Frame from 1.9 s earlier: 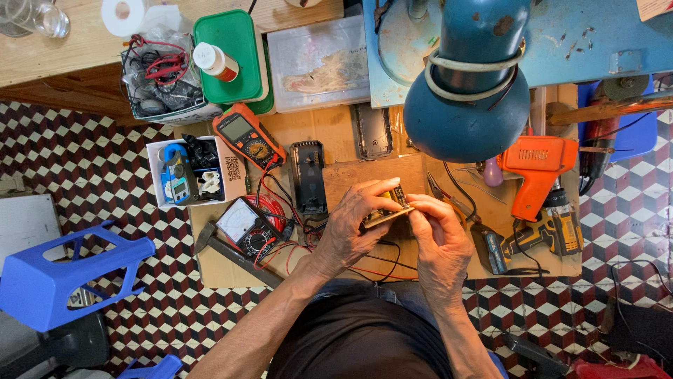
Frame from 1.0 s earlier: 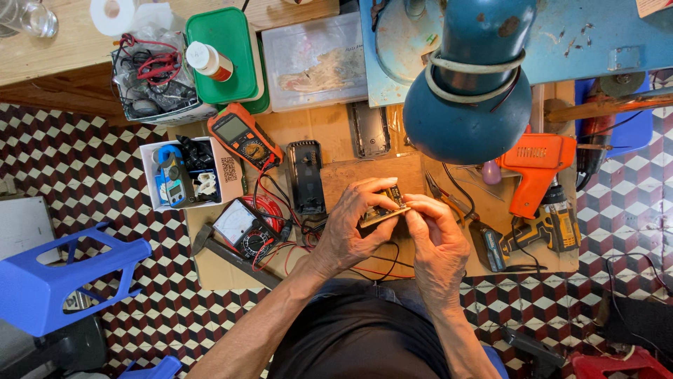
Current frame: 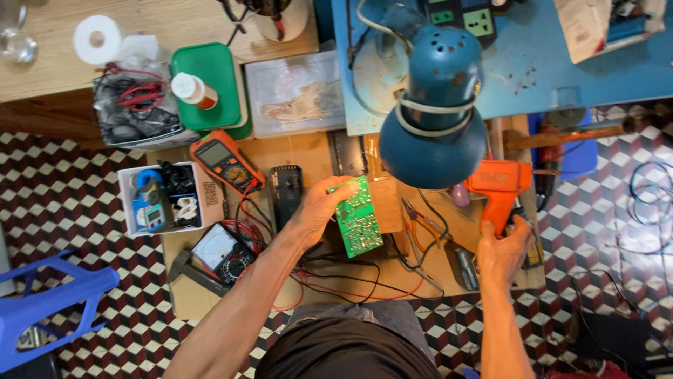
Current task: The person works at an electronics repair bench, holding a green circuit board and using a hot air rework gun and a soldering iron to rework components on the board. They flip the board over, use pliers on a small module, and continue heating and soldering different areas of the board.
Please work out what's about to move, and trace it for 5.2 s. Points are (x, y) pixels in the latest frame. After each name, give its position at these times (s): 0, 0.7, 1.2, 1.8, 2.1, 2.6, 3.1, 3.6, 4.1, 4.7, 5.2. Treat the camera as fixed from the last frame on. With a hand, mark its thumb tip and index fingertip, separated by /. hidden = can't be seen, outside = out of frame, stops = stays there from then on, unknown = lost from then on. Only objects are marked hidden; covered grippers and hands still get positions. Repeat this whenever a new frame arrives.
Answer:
green circuit board: (357, 217) (356, 215) (360, 220) (360, 221) (360, 220) (373, 223) (378, 238) (363, 221) stops
orange soldering gun: (500, 185) (518, 226) (444, 268) (432, 252) (430, 249) (453, 269) (481, 289) (452, 267) (433, 247) stops
left hand: (353, 185)/(358, 180) (347, 187)/(356, 184) (357, 193)/(366, 187) (356, 193)/(367, 187) (357, 192)/(367, 187) (372, 219)/(376, 207) (380, 250)/(384, 234) (360, 195)/(366, 188) stops
right hand: (486, 215)/(520, 210) (488, 244)/(503, 225) (404, 282)/(401, 270) (397, 262)/(399, 259) (395, 270)/(390, 257) (412, 276)/(411, 266) (438, 288)/(434, 276) (414, 282)/(411, 268) (399, 261)/(398, 256) stops

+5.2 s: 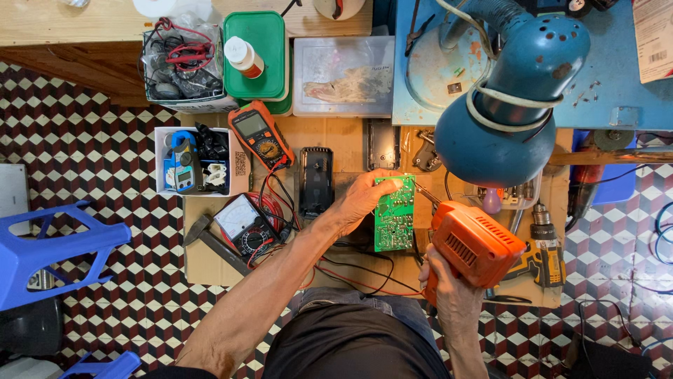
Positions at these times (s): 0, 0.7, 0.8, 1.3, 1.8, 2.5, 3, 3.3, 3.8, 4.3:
orange soldering gun: (473, 245) (480, 256) (482, 271) (529, 241) (557, 244) (581, 375) (596, 348) (620, 326) (616, 282) (615, 147)
looped gray solder wire: hidden hidden hidden hidden hidden hidden hidden hidden (411, 261) (331, 203)
left hand: (396, 184)/(402, 180) (402, 184)/(406, 178) (400, 184)/(405, 180) (390, 173)/(392, 172) (395, 175)/(392, 170) (458, 275)/(460, 264) (492, 207)/(495, 217) (500, 206)/(505, 213) (441, 288)/(437, 282) (376, 214)/(373, 201)
right hand: (430, 255)/(429, 249) (435, 268)/(440, 256) (445, 285)/(445, 268) (523, 260)/(557, 251) (527, 253)/(534, 256) (524, 354)/(533, 347) (548, 339)/(542, 324) (580, 320)/(548, 310) (567, 285)/(564, 270) (569, 149)/(557, 155)

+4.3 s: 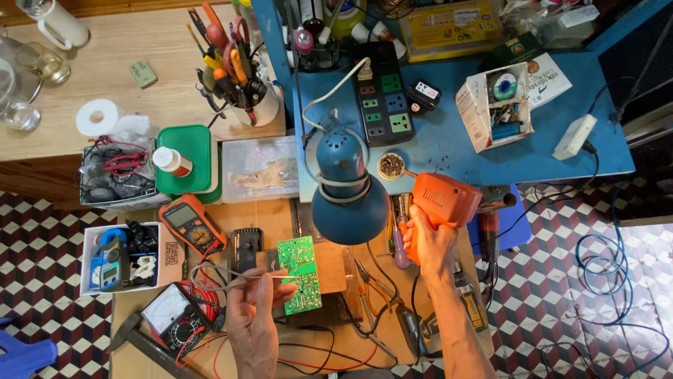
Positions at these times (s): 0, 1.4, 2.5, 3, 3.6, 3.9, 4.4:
orange soldering gun: (444, 203) (387, 291) (375, 290) (370, 285) stops
looped gray solder wire: (223, 277) (260, 235) (270, 245) (274, 244) (281, 240) stops
left hand: (264, 281)/(264, 270) (279, 238)/(274, 232) (291, 247)/(288, 242) (295, 245)/(289, 241) stops
right hand: (415, 208)/(412, 214) (355, 320)/(349, 304) (347, 313)/(343, 301) (340, 307)/(339, 295) (337, 303)/(338, 292) (336, 299)/(339, 291) (342, 301)/(344, 294)

